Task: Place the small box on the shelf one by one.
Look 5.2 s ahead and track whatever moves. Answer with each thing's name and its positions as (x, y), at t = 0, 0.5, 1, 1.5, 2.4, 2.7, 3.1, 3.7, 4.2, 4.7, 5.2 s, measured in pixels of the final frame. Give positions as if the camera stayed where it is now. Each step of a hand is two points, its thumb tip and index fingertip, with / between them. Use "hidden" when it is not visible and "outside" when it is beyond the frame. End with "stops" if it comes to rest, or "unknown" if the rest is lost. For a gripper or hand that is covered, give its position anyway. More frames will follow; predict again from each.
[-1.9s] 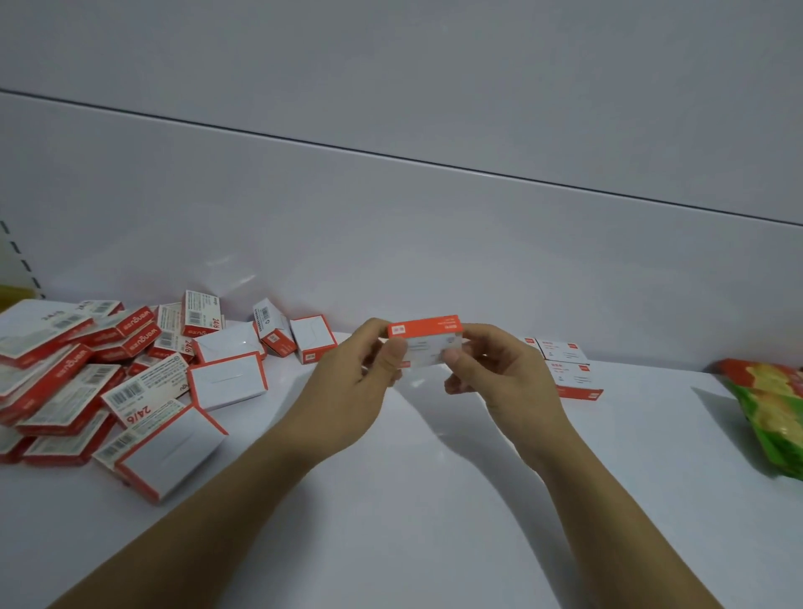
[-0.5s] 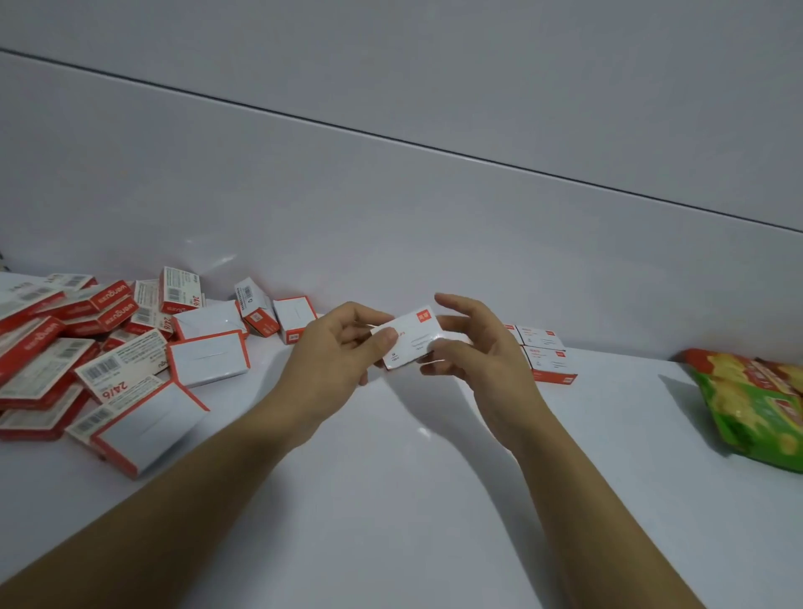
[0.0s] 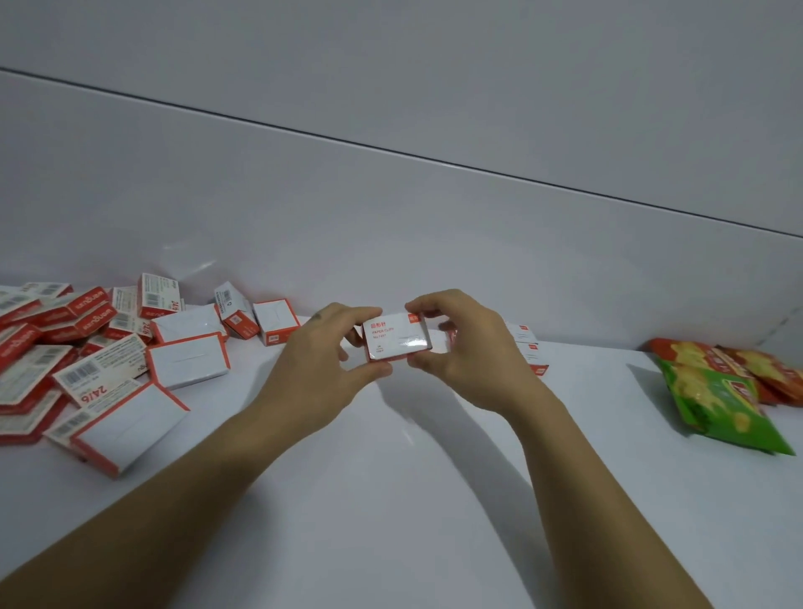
small red and white box: (395, 335) (516, 325) (493, 374) (486, 374) (494, 379) stops
small red and white box: (130, 428) (130, 428) (130, 428) (130, 428) (130, 428) (130, 428) (113, 435) (242, 369) (390, 335) (361, 341) (383, 351)
left hand: (391, 363)/(383, 301) (464, 368)/(455, 302) (464, 387)/(450, 331) (458, 391)/(446, 336) (348, 376)/(329, 307) (202, 415)/(176, 317) (108, 487)/(74, 360) (208, 424)/(194, 313) (393, 362)/(394, 308) (361, 373)/(355, 325) (360, 353)/(363, 307)
right hand: (409, 354)/(406, 304) (525, 346)/(521, 306) (506, 384)/(495, 352) (484, 383)/(479, 364) (360, 379)/(368, 293) (208, 427)/(220, 344) (72, 477)/(132, 354) (229, 398)/(243, 325) (390, 350)/(372, 323) (397, 348)/(364, 329) (393, 372)/(375, 332)

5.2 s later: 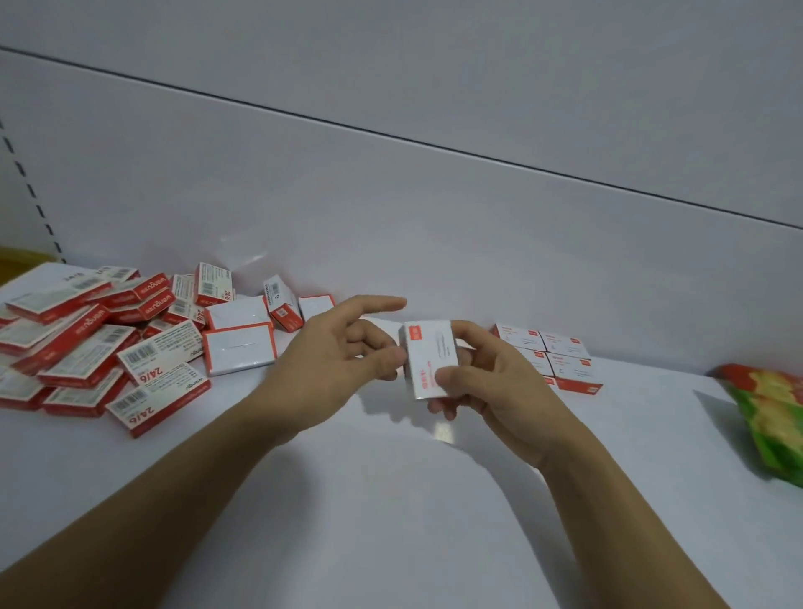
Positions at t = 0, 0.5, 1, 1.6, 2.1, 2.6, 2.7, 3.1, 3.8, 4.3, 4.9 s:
small red and white box: (429, 358) (422, 342) (434, 346) (593, 387) (585, 401) stops
small red and white box: (238, 348) (238, 348) (238, 348) (238, 348) (238, 348) (238, 348) (238, 348) (238, 348) (245, 348) (333, 346) (409, 367)
left hand: (403, 356)/(408, 308) (415, 373)/(414, 320) (406, 361)/(418, 312) (462, 428)/(453, 364) (440, 433)/(441, 375) (449, 430)/(450, 380) (450, 427)/(450, 376) (420, 395)/(417, 343) (247, 363)/(238, 313) (337, 360)/(330, 304) (403, 381)/(412, 328)
right hand: (436, 379)/(419, 335) (448, 342)/(425, 321) (430, 374)/(437, 316) (603, 409)/(591, 365) (597, 410)/(590, 376) (556, 397)/(578, 341) (528, 389)/(542, 331) (425, 385)/(433, 326) (319, 401)/(315, 337) (377, 378)/(379, 308) (425, 387)/(424, 335)

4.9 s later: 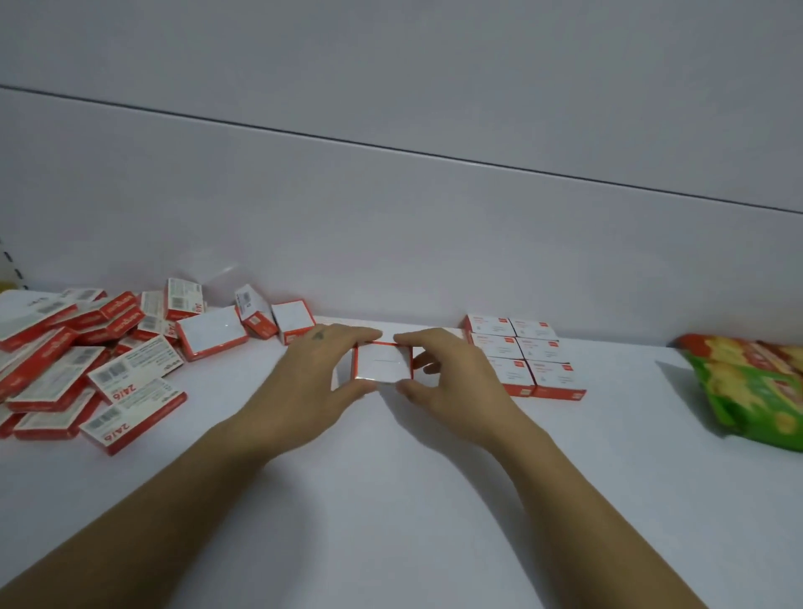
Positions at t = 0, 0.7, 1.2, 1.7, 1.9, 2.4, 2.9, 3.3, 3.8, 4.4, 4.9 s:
small red and white box: (381, 363) (381, 350) (387, 338) (392, 341) (392, 339) (408, 338) (493, 303) (497, 318) (492, 318) stops
left hand: (377, 376)/(382, 325) (377, 354)/(383, 332) (364, 330)/(364, 302) (381, 363)/(368, 318) (376, 362)/(374, 291) (393, 362)/(394, 308) (445, 340)/(438, 303) (427, 357)/(424, 347) (428, 353)/(426, 340) (425, 345)/(422, 313) (277, 341)/(269, 302)
right hand: (399, 380)/(395, 331) (404, 344)/(393, 347) (414, 341)/(407, 326) (423, 337)/(412, 322) (421, 337)/(418, 308) (415, 365)/(417, 309) (497, 318)/(498, 291) (514, 325)/(506, 315) (502, 325)/(499, 315) (471, 327)/(489, 286) (329, 345)/(345, 290)

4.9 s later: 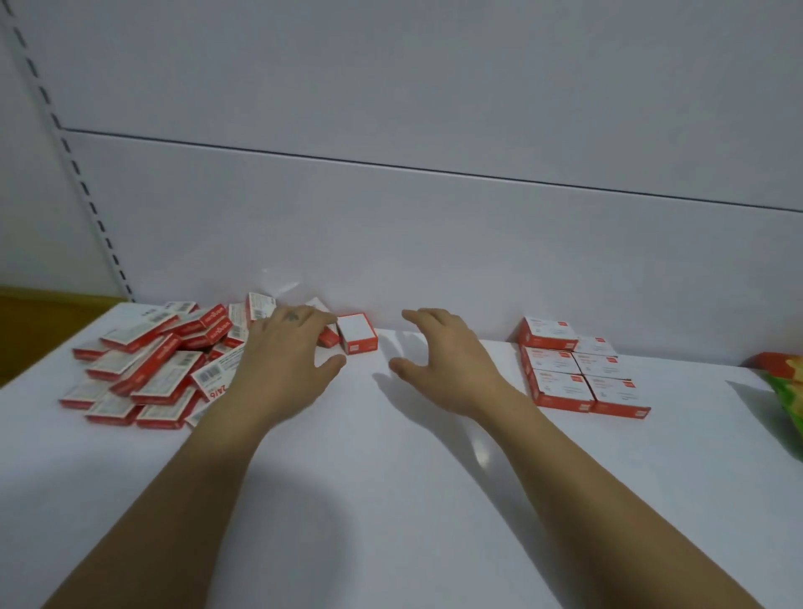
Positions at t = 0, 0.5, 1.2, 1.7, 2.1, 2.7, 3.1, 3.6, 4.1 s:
small red and white box: (322, 323) (321, 322) (375, 335) (392, 337) (386, 336) (399, 332) (401, 337) (477, 329) (602, 331)
left hand: (344, 350)/(337, 314) (334, 337)/(324, 308) (384, 337)/(384, 319) (373, 317)/(393, 340) (386, 343)/(389, 328) (401, 337)/(389, 318) (396, 362)/(387, 314) (457, 363)/(449, 293) (500, 381)/(487, 354)
right hand: (392, 354)/(405, 303) (399, 367)/(411, 323) (400, 365)/(415, 304) (404, 351)/(400, 324) (402, 352)/(400, 334) (418, 335)/(416, 315) (410, 358)/(412, 302) (490, 338)/(479, 303) (619, 343)/(611, 313)

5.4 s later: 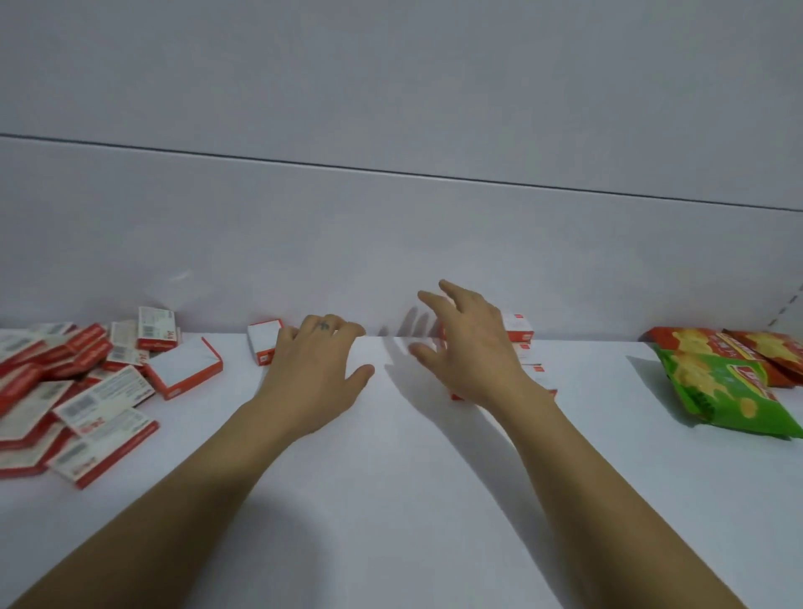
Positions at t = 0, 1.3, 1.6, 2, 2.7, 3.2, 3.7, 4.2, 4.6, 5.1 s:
small red and white box: (265, 340) (289, 360) (298, 360) (319, 351) (306, 345) (306, 357) (296, 359) (287, 359) (296, 355) (453, 334)
left hand: (372, 357)/(363, 321) (315, 373)/(293, 332) (309, 372)/(297, 323) (327, 374)/(320, 325) (317, 373)/(309, 324) (337, 383)/(328, 332) (332, 384)/(321, 333) (322, 376)/(315, 327) (342, 373)/(330, 321) (369, 385)/(361, 341)
right hand: (411, 339)/(421, 286) (337, 360)/(341, 313) (336, 365)/(341, 317) (335, 373)/(343, 312) (332, 366)/(341, 308) (347, 357)/(326, 331) (350, 347)/(333, 339) (350, 354)/(337, 327) (350, 371)/(346, 319) (481, 350)/(478, 316)

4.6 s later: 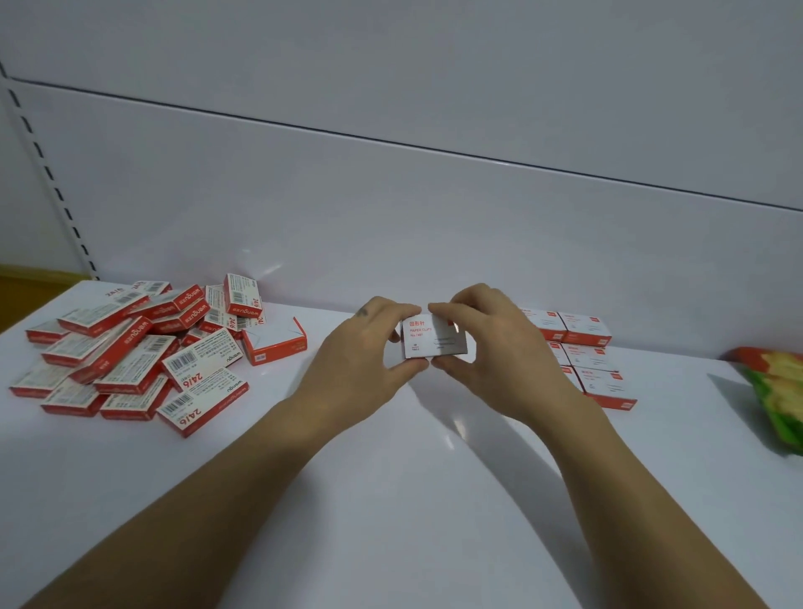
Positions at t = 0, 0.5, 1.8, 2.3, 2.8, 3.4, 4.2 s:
small red and white box: (433, 335) (558, 330) (534, 329) stops
small red and white box: (274, 339) (274, 339) (274, 339) (285, 333) (357, 330) (391, 336) (410, 309)
left hand: (428, 359)/(420, 306) (450, 374)/(439, 329) (409, 344)/(398, 304) (302, 338)/(294, 299) (372, 331)/(368, 304) (408, 361)/(402, 296) (392, 321)/(396, 296)
right hand: (435, 357)/(434, 305) (559, 351)/(557, 316) (484, 336)/(489, 284) (382, 378)/(382, 319) (394, 375)/(395, 314) (394, 361)/(396, 307) (427, 325)/(427, 301)

